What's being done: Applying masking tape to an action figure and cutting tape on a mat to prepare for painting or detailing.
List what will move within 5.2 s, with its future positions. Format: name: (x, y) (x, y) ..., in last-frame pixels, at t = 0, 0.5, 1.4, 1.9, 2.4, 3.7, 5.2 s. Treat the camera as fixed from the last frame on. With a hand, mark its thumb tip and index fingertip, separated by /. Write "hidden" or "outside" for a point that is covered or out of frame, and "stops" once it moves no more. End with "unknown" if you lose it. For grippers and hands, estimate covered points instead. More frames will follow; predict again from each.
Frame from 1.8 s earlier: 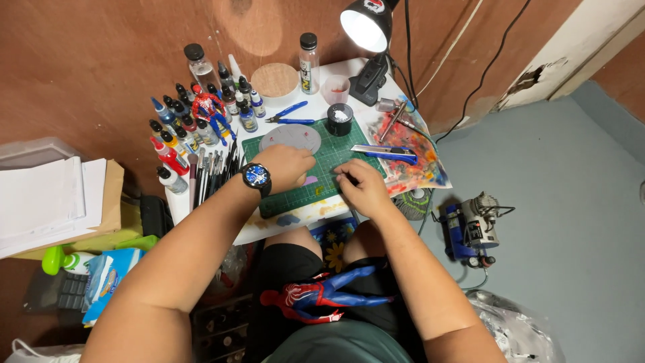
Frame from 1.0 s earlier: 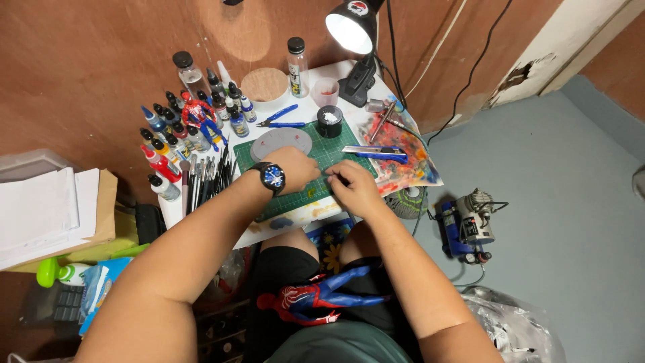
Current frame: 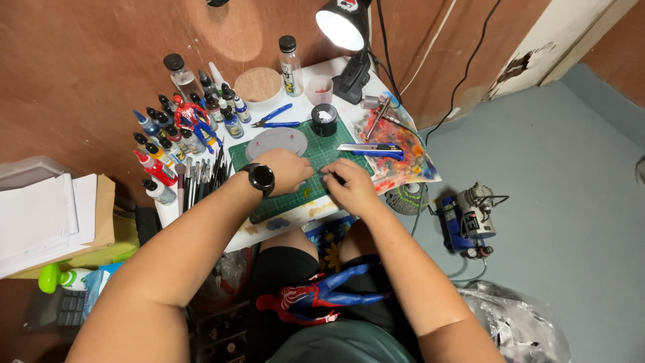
blue utility knife: (372, 150) (372, 150) (369, 150) (317, 167) (313, 171) (321, 162) (331, 156)
purple masking tape strip: (297, 183) (297, 183) (297, 183) (297, 183) (297, 183) (297, 183) (294, 169)
left hand: (297, 180)/(298, 177) (289, 205)/(288, 199) (296, 198)/(292, 184) (290, 196)/(292, 181) (286, 198)/(290, 185) (280, 196)/(282, 175) (288, 167)/(288, 166)
right hand: (326, 176)/(323, 172) (305, 178)/(308, 176) (377, 157)/(371, 144) (336, 176)/(317, 161) (331, 171)/(313, 165) (334, 166)/(319, 156) (335, 161)/(330, 152)

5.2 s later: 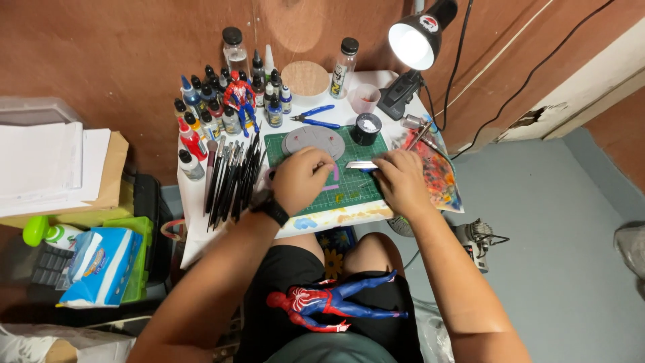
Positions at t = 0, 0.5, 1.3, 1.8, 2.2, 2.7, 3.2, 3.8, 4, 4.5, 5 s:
large Spider-Man action figure: (330, 300) (330, 300) (330, 300) (330, 301) (329, 300) (337, 279) (332, 240) (344, 182) (345, 181) (369, 173) (374, 164)
blue utility knife: (369, 165) (384, 169) stops
purple masking tape strip: (336, 171) (368, 202) (416, 243) (370, 252) (347, 262) (375, 243) (393, 235) (369, 279) (362, 273) (360, 278) (356, 271)
left hand: (332, 168)/(331, 166) (355, 201)/(365, 196) (367, 266)/(371, 266) (315, 290)/(318, 290) (249, 316)/(253, 313) (297, 325)/(302, 310) (362, 275)/(370, 284) (358, 235)/(366, 230) (354, 236)/(369, 222) (364, 226)/(375, 225) (361, 227)/(368, 213)
right hand: (374, 171)/(373, 161) (377, 205)/(376, 200) (424, 246)/(419, 247) (386, 286)/(375, 257) (372, 288)/(352, 261) (378, 288)/(382, 246) (362, 287)/(394, 238) (374, 279)/(374, 286) (365, 273)/(369, 281) (363, 273)/(371, 283) (357, 268)/(363, 273)

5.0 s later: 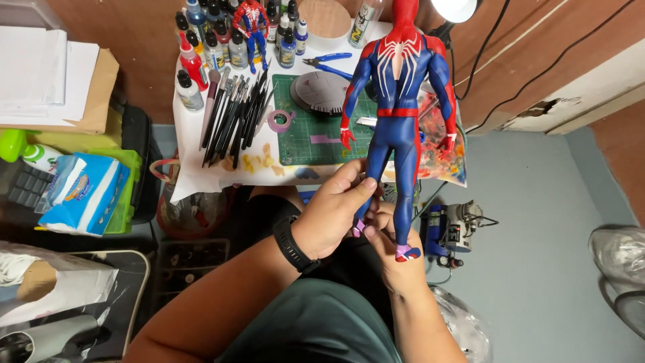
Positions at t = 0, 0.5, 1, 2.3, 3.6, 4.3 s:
large Spider-Man action figure: (397, 116) (397, 118) (399, 121) (397, 124) (398, 126) (398, 130)

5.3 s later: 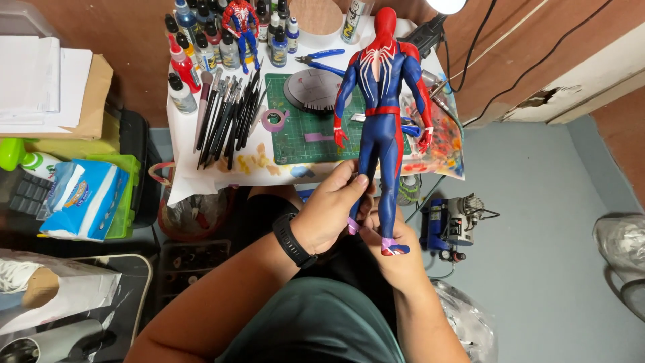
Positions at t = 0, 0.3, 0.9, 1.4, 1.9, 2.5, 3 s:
large Spider-Man action figure: (382, 116) (381, 115) (385, 115) (385, 116) (367, 110) (360, 105) (356, 105)
left hand: (365, 177)/(375, 170) (366, 176)/(377, 169) (366, 177)/(376, 171) (366, 177)/(376, 172) (356, 170)/(368, 163) (354, 164)/(361, 155) (354, 164)/(362, 160)
right hand: (358, 225)/(364, 232) (357, 221)/(362, 230) (358, 223)/(362, 228) (355, 222)/(359, 226) (363, 222)/(363, 226) (374, 219)/(372, 213) (357, 217)/(359, 217)

